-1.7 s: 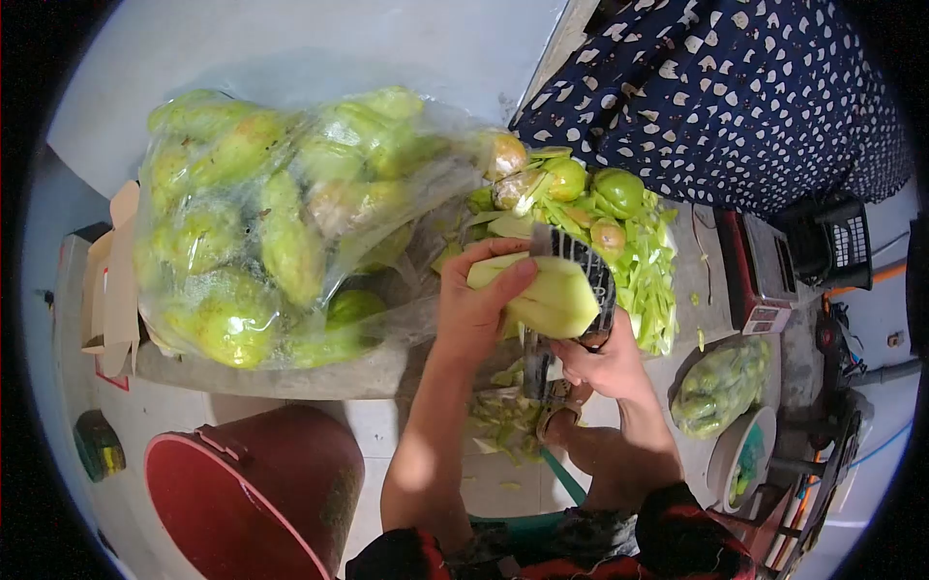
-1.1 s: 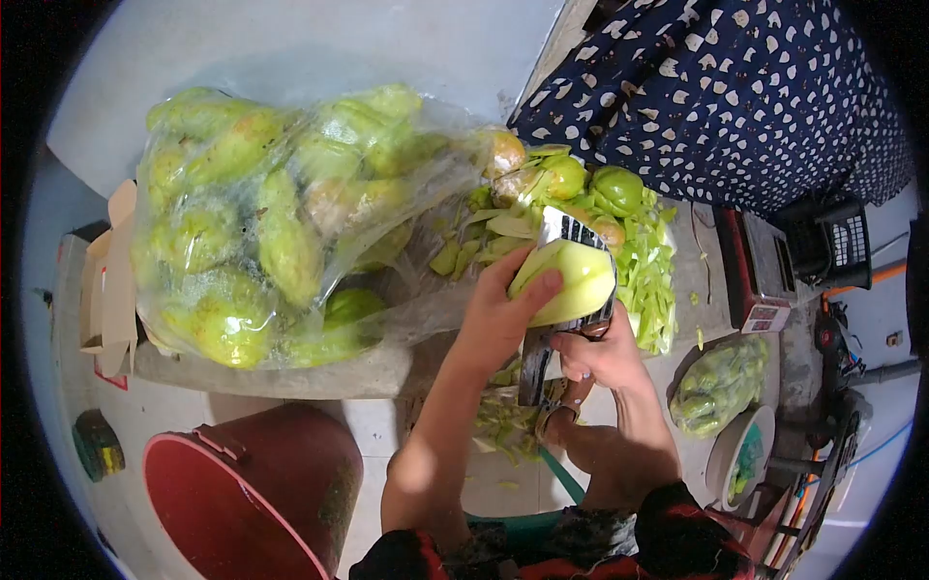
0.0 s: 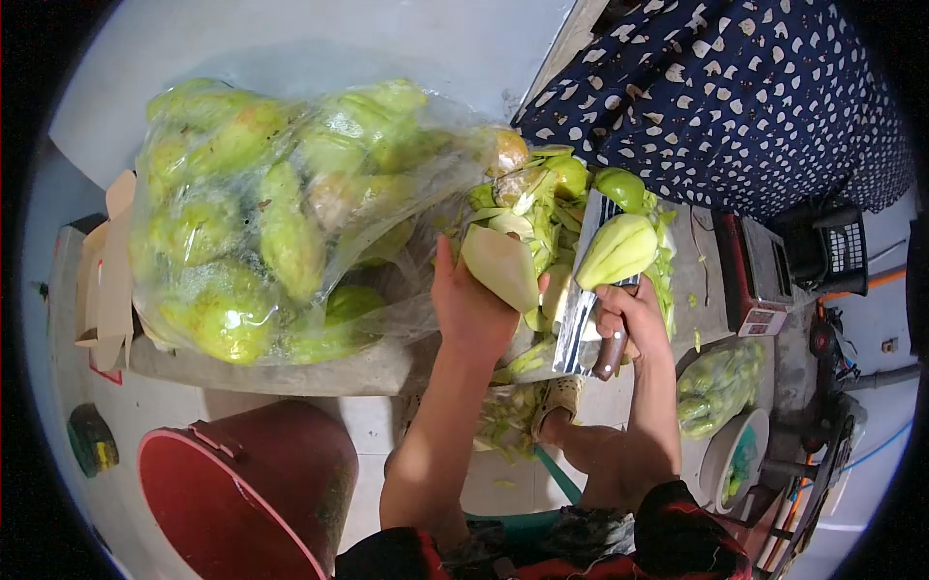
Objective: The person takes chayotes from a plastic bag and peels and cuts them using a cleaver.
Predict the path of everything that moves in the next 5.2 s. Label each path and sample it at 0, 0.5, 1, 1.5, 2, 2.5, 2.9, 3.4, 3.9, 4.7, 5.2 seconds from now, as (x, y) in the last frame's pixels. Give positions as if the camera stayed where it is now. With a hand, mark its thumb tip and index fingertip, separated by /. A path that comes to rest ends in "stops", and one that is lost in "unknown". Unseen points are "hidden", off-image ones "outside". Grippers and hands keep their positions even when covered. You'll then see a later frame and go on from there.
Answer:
steel cleaver with black streaked blade: (598, 287) (619, 263) (579, 290) (544, 310) (547, 310) (559, 306) (526, 332) (489, 340) (497, 322) (558, 306) (545, 320)
peeled chayote half: (501, 267) (500, 270) (474, 251) (459, 261) (486, 268) (512, 276) (466, 265) (441, 268) (469, 272) (448, 261) (460, 279)
peeled chayote half: (617, 249) (553, 253) stops
left hand: (441, 241)/(489, 228) (459, 254)/(494, 230) (448, 243)/(481, 215) (414, 231)/(458, 207) (447, 236)/(489, 220) (478, 237)/(521, 231) (411, 242)/(462, 227) (376, 267)/(429, 237) (413, 267)/(461, 244) (389, 234)/(441, 213) (407, 237)/(475, 218)
right hand: (600, 291)/(605, 278) (615, 271)/(623, 266) (594, 297)/(589, 302) (562, 318)/(568, 335) (563, 316)/(566, 331) (575, 309)/(577, 323) (538, 364)/(551, 363) (526, 379)/(531, 378) (528, 369)/(530, 358) (571, 328)/(573, 332) (571, 322)/(576, 342)

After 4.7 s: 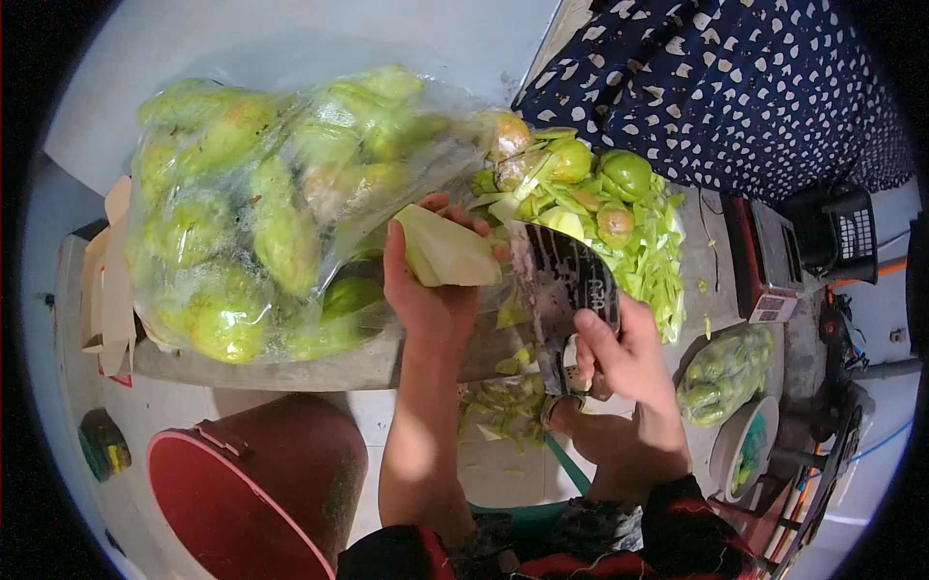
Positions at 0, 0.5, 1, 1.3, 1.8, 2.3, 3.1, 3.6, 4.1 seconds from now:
steel cleaver with black streaked blade: (562, 294) (549, 309) (551, 307) (557, 302) (557, 301) (555, 294) (554, 294) (550, 297) (580, 284)
peeled chayote half: (444, 249) (456, 268) (474, 271) (493, 278) (506, 283) (504, 275) (509, 274) (492, 268) (454, 246)
left hand: (381, 223)/(436, 199) (398, 225)/(470, 202) (423, 231)/(485, 226) (448, 235)/(502, 233) (474, 238)/(515, 230) (497, 232)/(508, 223) (497, 233)/(509, 223) (486, 224)/(490, 218) (392, 216)/(442, 193)
right hand: (576, 318)/(579, 321) (576, 310)/(582, 332) (573, 309)/(578, 331) (571, 309)/(575, 330) (570, 308)/(572, 328) (565, 302)/(569, 324) (566, 299)/(571, 320) (562, 297)/(565, 315) (594, 292)/(594, 306)

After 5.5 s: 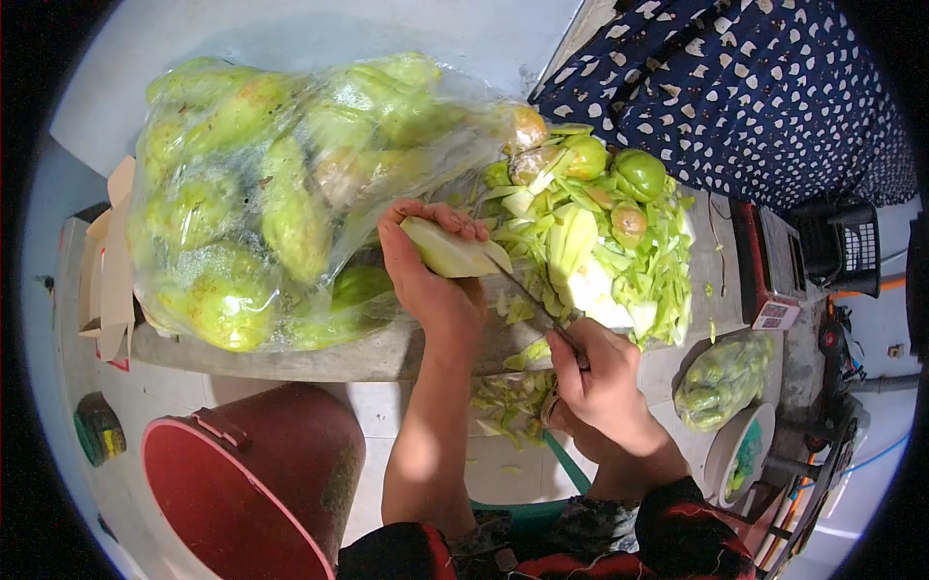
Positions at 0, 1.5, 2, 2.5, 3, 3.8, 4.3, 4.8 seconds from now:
steel cleaver with black streaked blade: (534, 299) (505, 309) (513, 311) (534, 308) (541, 307) (617, 268) (615, 263) (660, 236)
peeled chayote half: (453, 251) (465, 264) (469, 265) (461, 255) (462, 264) (537, 276) (551, 274) (517, 263)
left hand: (378, 224)/(419, 211) (413, 235)/(440, 210) (414, 234)/(440, 211) (419, 230)/(436, 194) (458, 268)/(427, 186) (539, 295)/(521, 200) (564, 280)/(535, 210) (471, 233)/(502, 218)
right hand: (554, 346)/(566, 347) (541, 367)/(551, 354) (540, 360)/(552, 350) (543, 341)/(543, 334) (551, 326)/(553, 338) (564, 317)/(608, 304) (582, 304)/(619, 292) (634, 270)/(660, 263)

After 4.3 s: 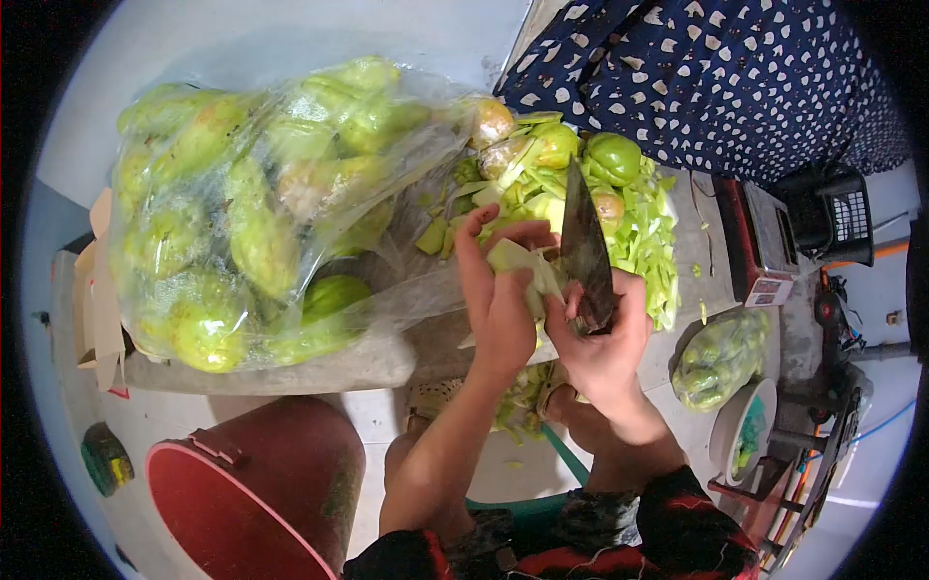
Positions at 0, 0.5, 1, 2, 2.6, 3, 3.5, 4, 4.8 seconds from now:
steel cleaver with black streaked blade: (585, 254) (632, 221) (554, 291) (560, 287) (559, 278) (554, 277) (547, 282) (576, 251) (586, 243)
peeled chayote half: (517, 271) (484, 261) (462, 253) (477, 259) (505, 271) (502, 268) (490, 267) (438, 247) (457, 246)
left hand: (530, 276)/(496, 205) (434, 235)/(466, 216) (413, 215)/(453, 195) (431, 215)/(475, 201) (472, 226)/(503, 206) (470, 226)/(498, 207) (453, 225)/(473, 207) (395, 225)/(417, 197) (391, 227)/(433, 206)
right hand: (554, 299)/(590, 284) (606, 259)/(634, 250) (571, 296)/(579, 313) (574, 291)/(582, 307) (573, 284)/(581, 303) (568, 287)/(577, 308) (566, 294)/(571, 313) (575, 282)/(589, 285) (560, 274)/(581, 260)

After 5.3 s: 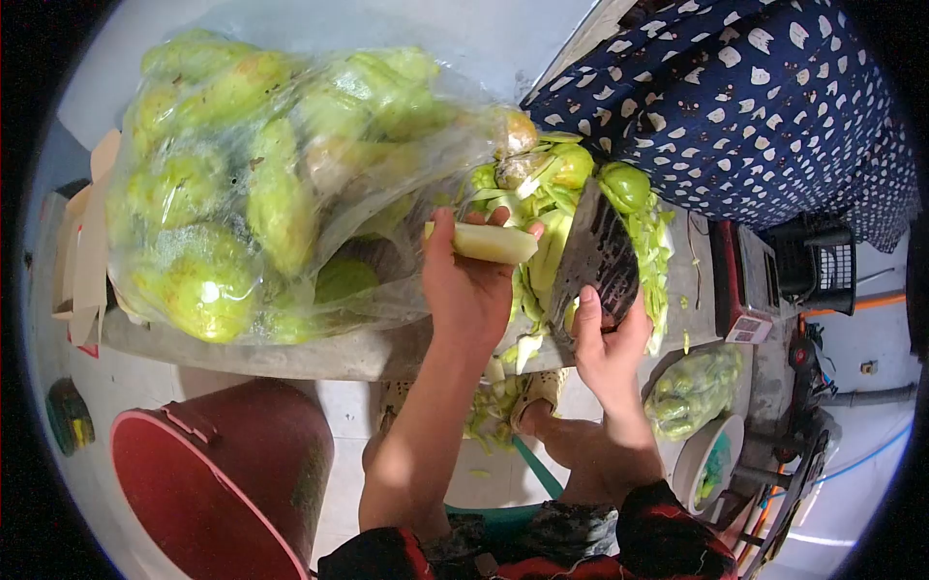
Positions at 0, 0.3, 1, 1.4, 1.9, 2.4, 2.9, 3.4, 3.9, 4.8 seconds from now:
steel cleaver with black streaked blade: (597, 265) (590, 264) (569, 280) (575, 266) (658, 244) (770, 274) (786, 289) (778, 280) (756, 268) (575, 276)
peeled chayote half: (485, 242) (515, 232) (531, 259) (535, 252) (537, 221) (148, 427) hidden hidden hidden hidden
peeled chayote half: (549, 246) (549, 246) (549, 246) (549, 246) (549, 246) (549, 246) (549, 246) (559, 238) (524, 249) (494, 246)
left hand: (442, 213)/(457, 213) (467, 211)/(496, 211) (556, 271)/(551, 227) (551, 261)/(545, 223) (538, 235)/(532, 211) (147, 446)/(137, 426) (254, 477)/(218, 459) (584, 252)/(556, 206) (501, 219)/(517, 206) (464, 212)/(507, 213)
right hand: (584, 292)/(594, 297) (585, 292)/(596, 293) (579, 333)/(593, 315) (579, 323)/(593, 307) (650, 278)/(660, 287) (764, 280)/(764, 286) (783, 296)/(780, 301) (769, 289)/(770, 293) (756, 284)/(750, 290) (588, 278)/(592, 301)

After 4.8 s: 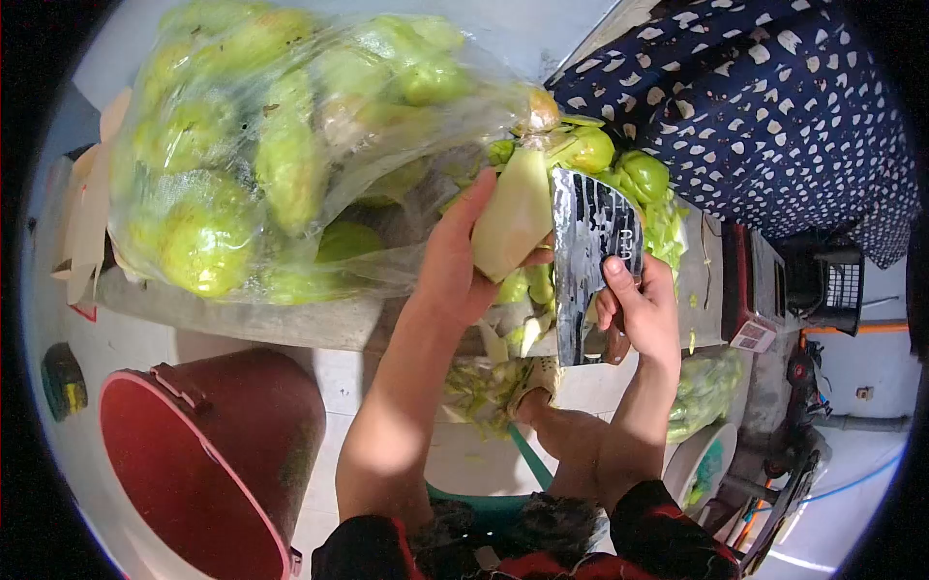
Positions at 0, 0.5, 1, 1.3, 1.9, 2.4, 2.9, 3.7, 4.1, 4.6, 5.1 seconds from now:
steel cleaver with black streaked blade: (594, 254) (580, 249) (594, 245) (587, 247) (561, 277) (485, 289) (496, 276) (499, 262) (512, 253) (560, 257) (576, 257)
peeled chayote half: (512, 215) (509, 214) (536, 225) (538, 229) (462, 206) (442, 204) (471, 209) (492, 215) (503, 213) (507, 201) (522, 205)
left hand: (484, 175)/(528, 181) (487, 179)/(521, 180) (506, 191)/(538, 193) (507, 195)/(538, 194) (412, 176)/(466, 158) (384, 198)/(435, 162) (434, 206)/(469, 170) (450, 202)/(494, 180) (474, 191)/(508, 176) (527, 208)/(501, 153) (535, 211)/(516, 158)
right hand: (608, 257)/(609, 282) (594, 252)/(596, 281) (605, 253)/(605, 282) (601, 255)/(601, 284) (562, 297)/(575, 302) (524, 336)/(526, 322) (529, 323)/(533, 311) (525, 321)/(535, 308) (529, 318)/(543, 298) (553, 290)/(562, 270) (580, 289)/(585, 276)

